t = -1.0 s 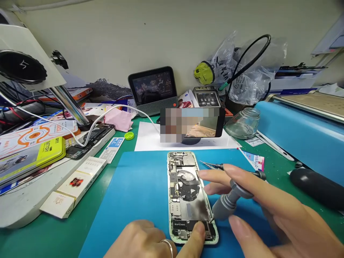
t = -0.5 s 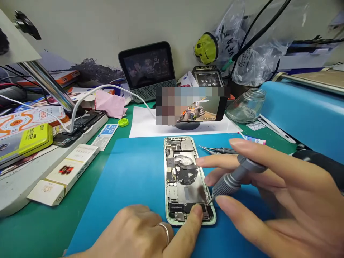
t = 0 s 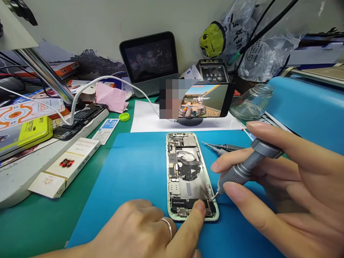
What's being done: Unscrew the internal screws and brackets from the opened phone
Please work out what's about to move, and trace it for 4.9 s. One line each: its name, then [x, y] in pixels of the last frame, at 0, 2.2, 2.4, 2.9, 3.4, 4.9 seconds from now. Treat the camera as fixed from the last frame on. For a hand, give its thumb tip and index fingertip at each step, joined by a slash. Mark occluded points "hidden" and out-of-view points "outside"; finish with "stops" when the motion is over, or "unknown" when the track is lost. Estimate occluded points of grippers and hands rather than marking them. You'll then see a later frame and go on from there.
grey precision screwdriver with ribbed grip: [243, 170] [255, 201] [247, 204] [248, 217] [237, 213] hidden
left hand: [208, 239]/[209, 188] [209, 240]/[192, 202] [213, 242]/[194, 202] [226, 253]/[208, 203] [218, 242]/[193, 215] unknown
right hand: [220, 177]/[240, 114] [231, 194]/[207, 172] [200, 211]/[204, 162] [211, 231]/[210, 194] [210, 220]/[208, 192] unknown

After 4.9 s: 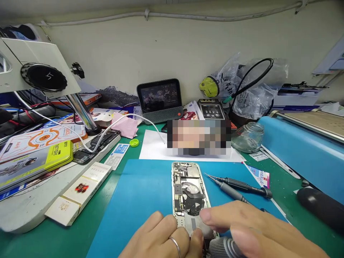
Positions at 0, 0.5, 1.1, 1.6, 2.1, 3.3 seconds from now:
grey precision screwdriver with ribbed grip: hidden [233, 226] [238, 221] [242, 222] outside [277, 255]

